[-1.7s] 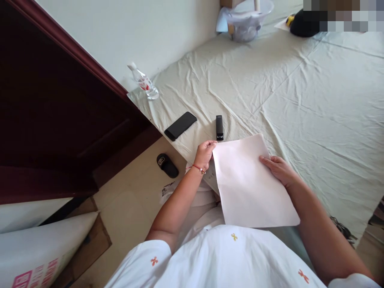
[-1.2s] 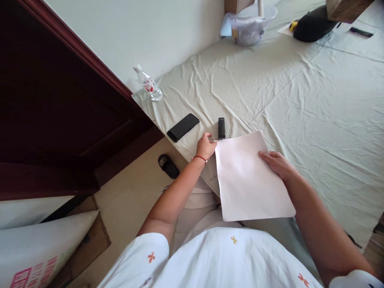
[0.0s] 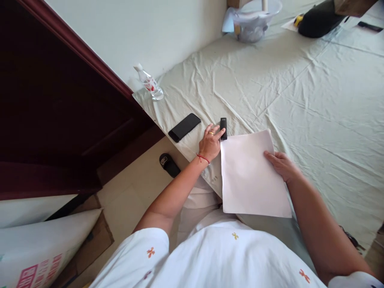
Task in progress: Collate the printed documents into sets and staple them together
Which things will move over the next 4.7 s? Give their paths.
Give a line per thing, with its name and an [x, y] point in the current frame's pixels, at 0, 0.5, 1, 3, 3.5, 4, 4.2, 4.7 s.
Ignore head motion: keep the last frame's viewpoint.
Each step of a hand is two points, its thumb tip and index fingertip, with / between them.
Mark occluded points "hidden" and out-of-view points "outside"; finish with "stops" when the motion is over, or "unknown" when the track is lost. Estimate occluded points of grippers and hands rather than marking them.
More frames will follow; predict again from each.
stack of white printed papers: [254, 175] [257, 181] [246, 166] [236, 170] [238, 166] [237, 166] [239, 162] [241, 161]
left hand: [215, 139]/[225, 130] [224, 159]/[229, 160] [223, 159]/[220, 170] [218, 163]/[215, 170] [218, 165]/[220, 167] [217, 165]/[218, 171] stops
right hand: [261, 152]/[260, 159] [278, 164]/[274, 171] [269, 169]/[270, 170] [234, 181]/[232, 183] [267, 173]/[270, 173] [271, 174]/[272, 175] [270, 177]/[271, 178] [274, 179]/[272, 177]

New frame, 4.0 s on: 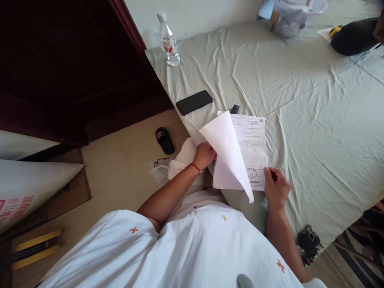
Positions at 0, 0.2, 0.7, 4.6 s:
stack of white printed papers: [237, 154] [240, 151] [242, 150] [222, 151]
right hand: [266, 168]/[266, 171] [264, 171]/[265, 173] [269, 173]/[267, 171] [210, 175]/[226, 181]

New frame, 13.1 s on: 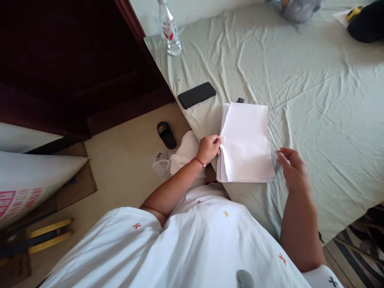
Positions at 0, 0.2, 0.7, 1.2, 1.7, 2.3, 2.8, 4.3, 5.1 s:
stack of white printed papers: [245, 143] [247, 143] [250, 144] [254, 146] [247, 145] [246, 158] [244, 158] [241, 165] [251, 161]
black stapler: [241, 100] [241, 100] [241, 100] [241, 100] [241, 100] [241, 100] [241, 100] [241, 100] [236, 107]
left hand: [223, 138]/[221, 146] [224, 140]/[221, 148] [224, 144]/[217, 150] [226, 131]/[226, 131] [221, 129]/[226, 132] [228, 150]/[230, 145] [234, 141]/[235, 144] [231, 129]/[228, 135] [224, 120]/[236, 111]
right hand: [279, 153]/[280, 150] [268, 144]/[275, 137] [264, 149]/[261, 146] unknown

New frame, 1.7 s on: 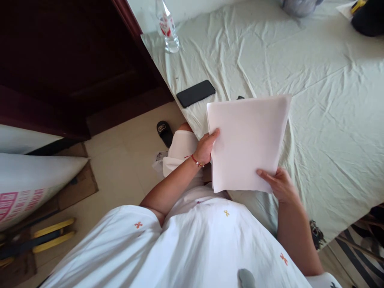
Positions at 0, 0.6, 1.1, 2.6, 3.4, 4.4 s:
stack of white printed papers: [247, 144] [247, 158] [244, 158] [242, 165] [251, 160] [252, 164]
black stapler: [241, 98] [241, 98] [241, 98] [241, 98] [236, 105] [236, 107]
left hand: [220, 129]/[226, 131] [229, 150]/[231, 145] [234, 140]/[235, 143] [231, 128]/[228, 134] [224, 119]/[236, 109] [230, 117]/[237, 110]
right hand: [258, 169]/[257, 168] [264, 161]/[262, 157] [267, 144]/[281, 128] [241, 123]/[246, 130] [242, 117]/[245, 123] [249, 122]/[251, 127]

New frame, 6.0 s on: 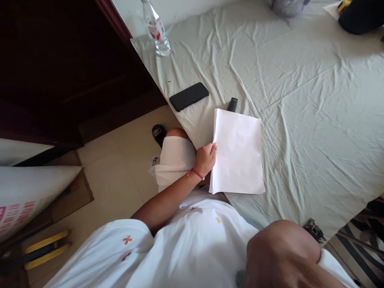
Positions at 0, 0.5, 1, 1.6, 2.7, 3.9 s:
stack of white printed papers: [238, 151] [237, 150] [244, 152] [247, 152] [240, 148] [239, 149]
left hand: [216, 143]/[210, 154] [216, 144]/[210, 155] [215, 146]/[219, 154] [222, 147]/[212, 155] [216, 146]/[215, 153] [215, 145]/[215, 152]

